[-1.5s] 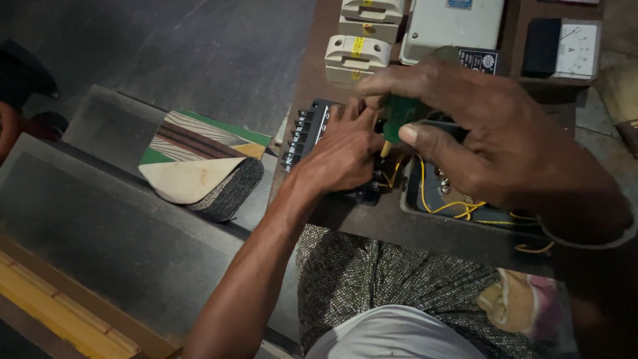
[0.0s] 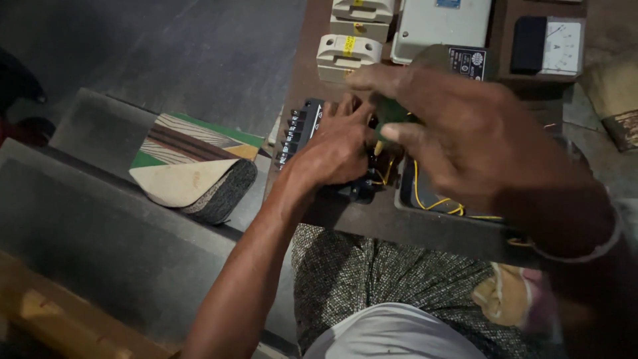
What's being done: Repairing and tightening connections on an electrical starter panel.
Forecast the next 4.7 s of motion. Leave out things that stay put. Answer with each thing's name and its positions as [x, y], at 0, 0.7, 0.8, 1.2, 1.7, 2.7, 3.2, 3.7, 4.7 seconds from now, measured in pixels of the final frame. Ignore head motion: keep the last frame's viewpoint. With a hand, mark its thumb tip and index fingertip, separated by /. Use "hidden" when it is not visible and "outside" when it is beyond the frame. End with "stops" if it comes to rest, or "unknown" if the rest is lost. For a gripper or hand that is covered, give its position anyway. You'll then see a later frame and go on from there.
green-handled screwdriver with yellow shaft: [388, 120] [393, 115] [391, 117] [381, 122] [375, 119] hidden hidden hidden hidden
left hand: [354, 157]/[381, 152] [354, 155]/[380, 139] [359, 158]/[380, 157] [351, 154]/[381, 152] [355, 159]/[387, 146] [378, 148]/[386, 132] [376, 148]/[380, 141] [382, 153]/[385, 147] [376, 154]/[384, 151]
right hand: [391, 130]/[359, 83] [385, 137]/[372, 82] [383, 129]/[376, 77] [376, 146]/[343, 98] [376, 130]/[344, 82] [343, 95]/[375, 134] [339, 72]/[353, 113] [341, 76]/[352, 117] [350, 83]/[367, 130]

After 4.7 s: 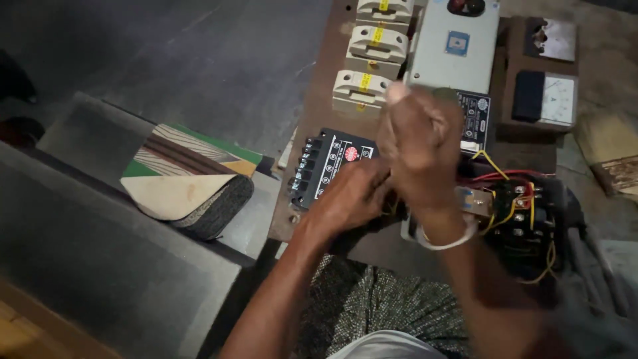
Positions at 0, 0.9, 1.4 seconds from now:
green-handled screwdriver with yellow shaft: hidden [474, 131] [451, 143]
left hand: [388, 181]/[395, 179] [378, 158]/[382, 147] [371, 173]/[401, 165]
right hand: [388, 118]/[397, 160] [583, 42]/[525, 99] [520, 60]/[491, 109]

